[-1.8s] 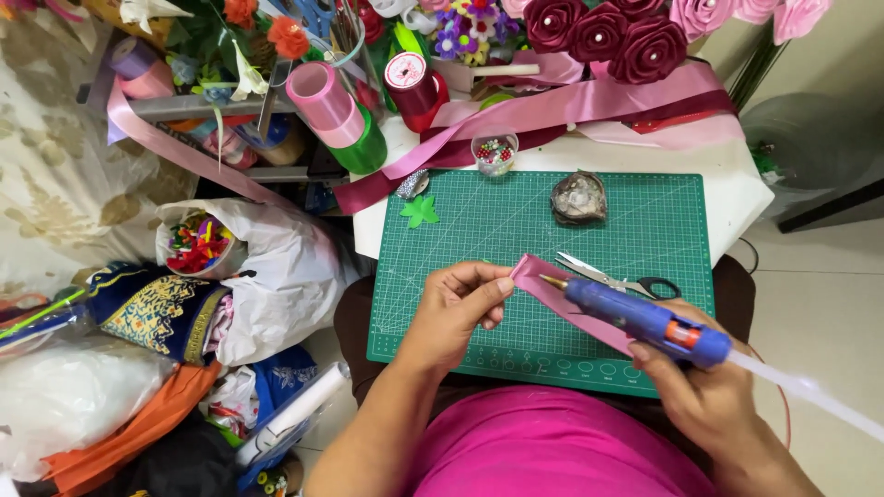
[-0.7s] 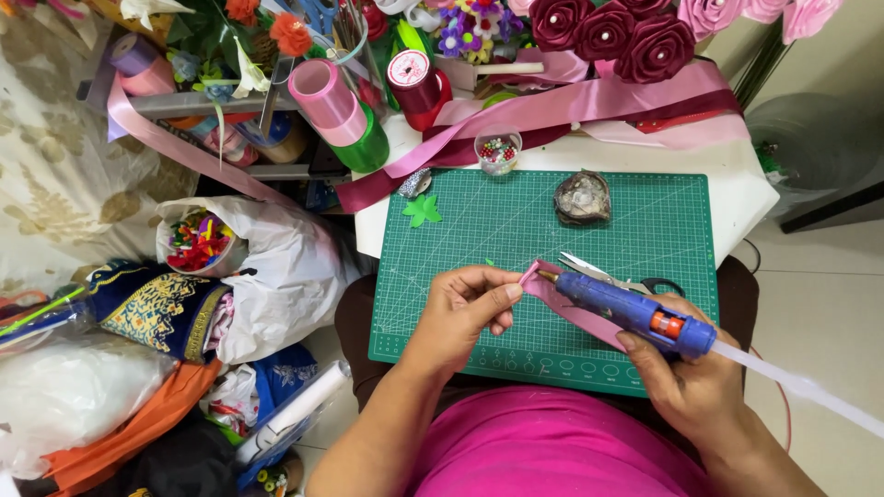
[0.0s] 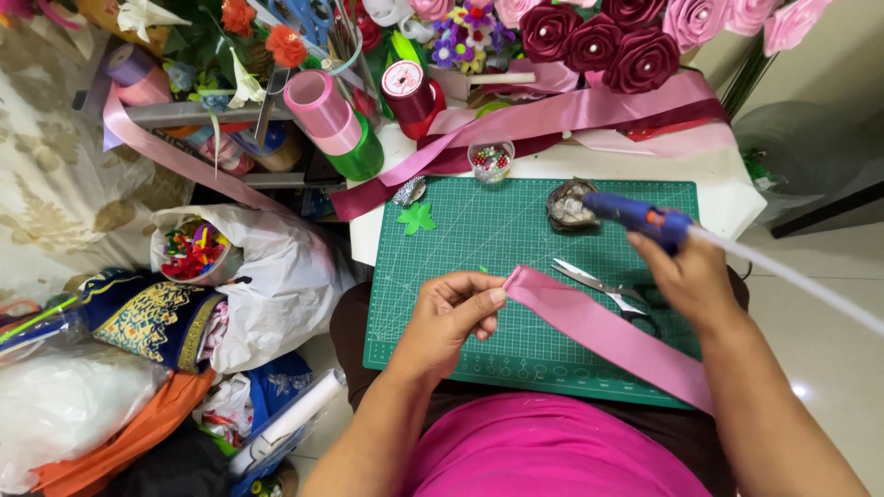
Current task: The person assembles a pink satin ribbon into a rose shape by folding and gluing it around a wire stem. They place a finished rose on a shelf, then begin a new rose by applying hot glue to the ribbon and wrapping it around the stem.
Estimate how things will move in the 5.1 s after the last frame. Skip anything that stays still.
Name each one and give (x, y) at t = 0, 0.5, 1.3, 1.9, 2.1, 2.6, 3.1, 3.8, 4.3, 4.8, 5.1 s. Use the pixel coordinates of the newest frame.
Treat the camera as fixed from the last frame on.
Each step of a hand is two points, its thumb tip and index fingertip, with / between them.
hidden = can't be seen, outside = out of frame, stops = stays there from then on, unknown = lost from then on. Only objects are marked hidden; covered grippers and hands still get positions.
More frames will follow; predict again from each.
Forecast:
blue hot glue gun: (641, 218) (629, 203) stops
pink satin ribbon strip: (608, 335) (613, 340) (623, 290) (611, 290) (615, 291) (616, 297) (615, 298) (616, 299) (620, 299) (640, 315) (634, 320)
thin wire stem: hidden hidden hidden (528, 277) (535, 288) (547, 305) (547, 311) (546, 322) (545, 327) (513, 345) hidden
left hand: (504, 295)/(507, 289) (506, 297)/(510, 286) (495, 183)/(497, 170) (489, 213)/(486, 200) (494, 231)/(490, 214) (503, 260)/(506, 246) (502, 272)/(508, 258) (506, 280)/(509, 271) (510, 282)/(513, 272) (515, 271)/(517, 265) (573, 323)/(581, 313)
right hand: (635, 242)/(645, 237) (629, 230)/(634, 217) (483, 338)/(489, 318) (558, 326)/(555, 317) (570, 338)/(566, 330) (593, 354)/(587, 342) (597, 361)/(588, 352) (596, 369)/(581, 361) (586, 371)/(570, 366) (573, 352)/(573, 330) (616, 344)/(613, 271)

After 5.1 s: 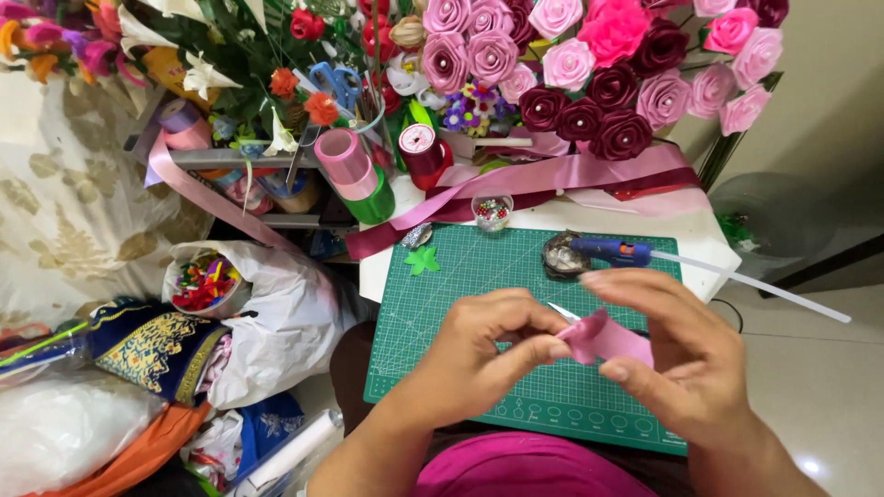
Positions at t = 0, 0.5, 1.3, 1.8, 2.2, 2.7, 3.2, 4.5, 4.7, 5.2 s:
pink satin ribbon strip: (616, 342) (622, 339) (605, 333) (594, 312) (593, 306) (593, 305) (596, 313) (611, 345) stops
left hand: (565, 344)/(572, 336) (574, 329)/(567, 320) (571, 331)/(574, 323) (558, 314)/(562, 303) (567, 311)/(573, 296) (562, 309)/(568, 287) (568, 315)/(526, 266) (583, 335)/(547, 269) (574, 334)/(569, 301) (573, 327)/(576, 310)
right hand: (602, 363)/(598, 300) (581, 322)/(582, 321) (581, 317)/(585, 326) (580, 303)/(597, 279) (589, 294)/(582, 281) (582, 303)/(571, 300) (579, 313)/(578, 305) (582, 321)/(579, 312) (584, 320)/(580, 310) (590, 323)/(579, 299)

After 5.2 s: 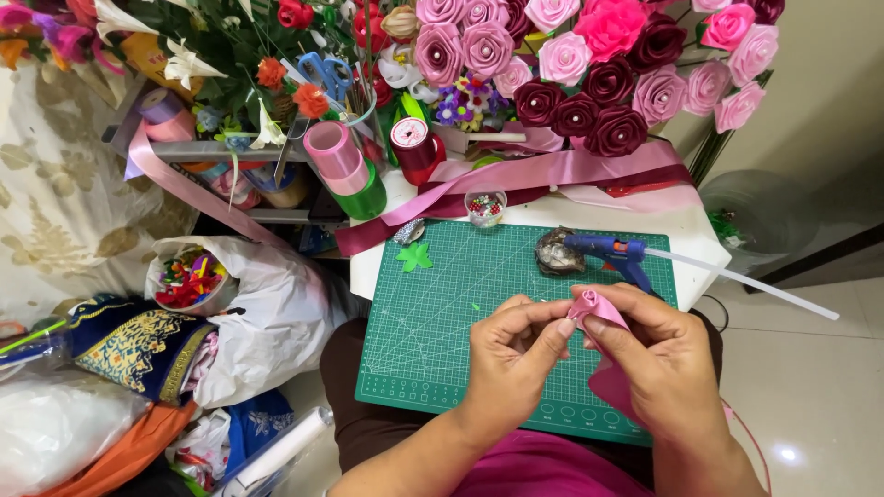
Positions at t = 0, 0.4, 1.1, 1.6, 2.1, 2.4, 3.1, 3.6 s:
blue hot glue gun: (609, 248) (609, 248) (609, 248) (637, 246) (617, 325) (607, 323) (606, 320) (645, 266)
pink satin ribbon strip: (605, 338) (607, 339) (563, 363) (564, 367) (567, 367) (566, 367) (567, 366) (572, 363)
left hand: (570, 326)/(573, 307) (567, 324)/(573, 307) (465, 291)/(470, 279) (481, 292)/(486, 283) (497, 299)/(502, 286) (501, 301)/(506, 288) (505, 302)/(510, 290) (479, 293)/(484, 280)
right hand: (587, 321)/(576, 297) (587, 324)/(577, 295) (639, 300)/(654, 268) (633, 271)/(626, 268) (615, 356)/(608, 358) (608, 355)/(605, 351) (606, 352)/(603, 349) (640, 293)/(645, 286)

